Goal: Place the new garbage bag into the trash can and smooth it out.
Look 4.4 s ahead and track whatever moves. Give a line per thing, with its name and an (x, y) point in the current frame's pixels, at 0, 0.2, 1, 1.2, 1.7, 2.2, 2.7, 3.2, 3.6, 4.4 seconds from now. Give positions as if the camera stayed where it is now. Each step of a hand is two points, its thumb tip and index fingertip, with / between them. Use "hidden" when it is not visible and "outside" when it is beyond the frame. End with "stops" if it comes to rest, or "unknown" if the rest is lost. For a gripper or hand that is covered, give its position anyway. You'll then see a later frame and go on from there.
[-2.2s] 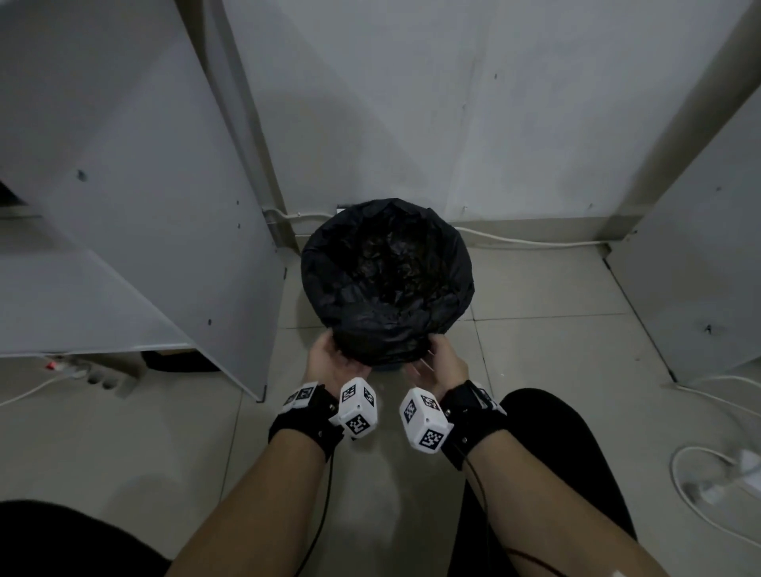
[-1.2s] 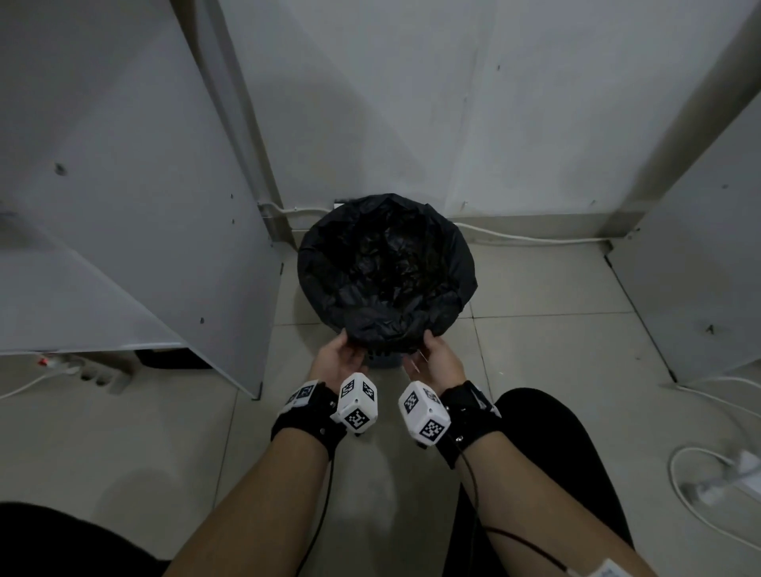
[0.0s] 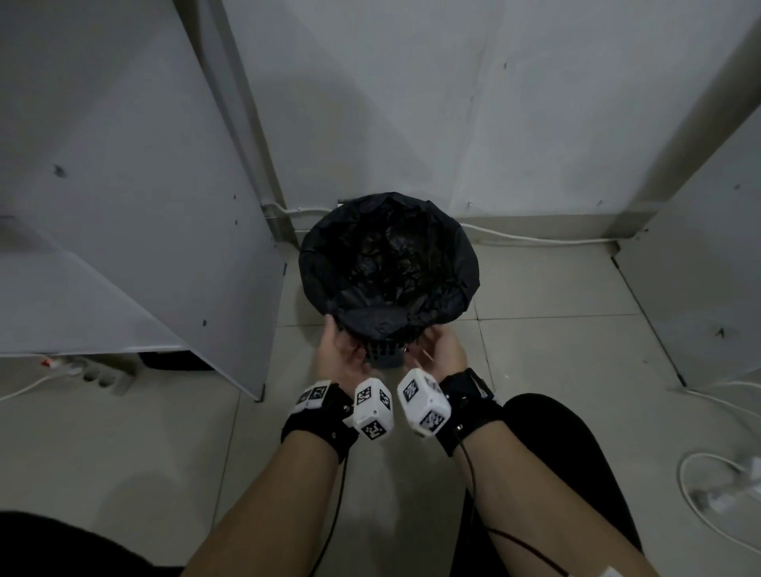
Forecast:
black garbage bag: (389, 268) (389, 268) (382, 265) (380, 268) (376, 268) (367, 273) (365, 271) stops
blue-grey mesh trash can: (385, 353) (385, 353) (385, 349) (380, 353) (355, 350) (367, 358) (374, 353) stops
left hand: (340, 315)/(364, 323) (369, 317)/(370, 319) (352, 320)/(349, 319) (329, 317)/(330, 311) (308, 297)/(284, 296) (332, 334)/(342, 335) (333, 339)/(342, 328) (348, 340)/(359, 328) (341, 331)/(358, 332) (328, 332)/(340, 334)
right hand: (425, 324)/(417, 330) (416, 304)/(408, 326) (409, 309)/(404, 327) (416, 303)/(416, 318) (368, 329)/(364, 334) (408, 329)/(400, 333) (415, 330)/(411, 330) (406, 329)/(404, 322) (408, 322)/(406, 319) (411, 324)/(407, 321)

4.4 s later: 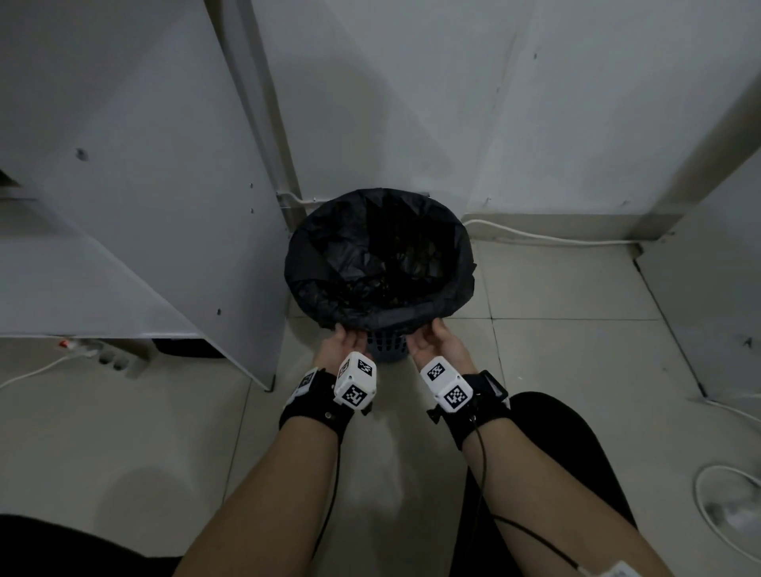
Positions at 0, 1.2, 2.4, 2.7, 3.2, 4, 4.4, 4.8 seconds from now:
black garbage bag: (380, 261) (385, 255) (373, 259) (370, 256) (371, 253) stops
blue-grey mesh trash can: (386, 345) (383, 339) (371, 342) (372, 340) (378, 333) stops
left hand: (341, 326)/(353, 328) (336, 294)/(354, 306) (315, 276)/(299, 268) (311, 297)/(321, 305) (340, 317)/(348, 319) (343, 317)/(352, 318) (350, 320)/(360, 314) unknown
right hand: (426, 322)/(422, 318) (409, 309)/(408, 313) (426, 307)/(418, 312) (407, 312)/(402, 322) (416, 322)/(413, 315) (412, 317)/(407, 309) (407, 309)/(408, 311) unknown

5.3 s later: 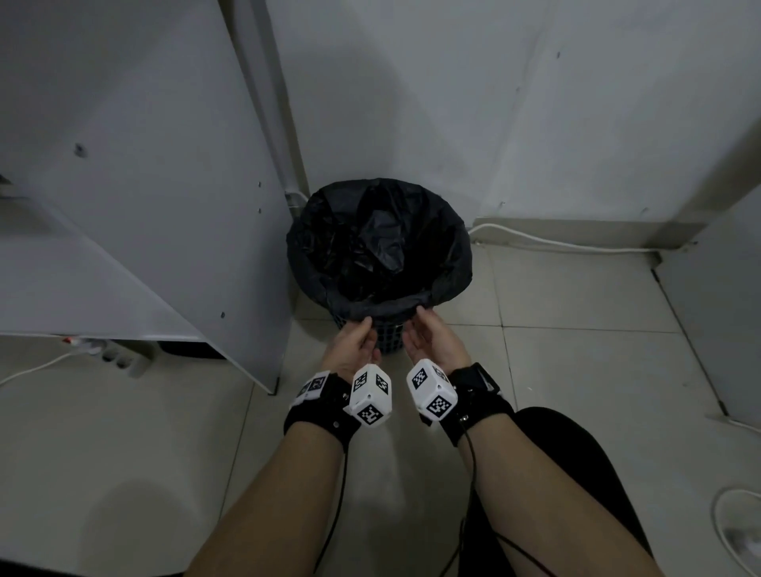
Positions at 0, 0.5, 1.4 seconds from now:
left hand: (373, 321)/(369, 324) (365, 323)/(367, 320) (360, 293)/(372, 309)
right hand: (414, 311)/(416, 308) (411, 315)/(411, 315) (423, 286)/(418, 294)

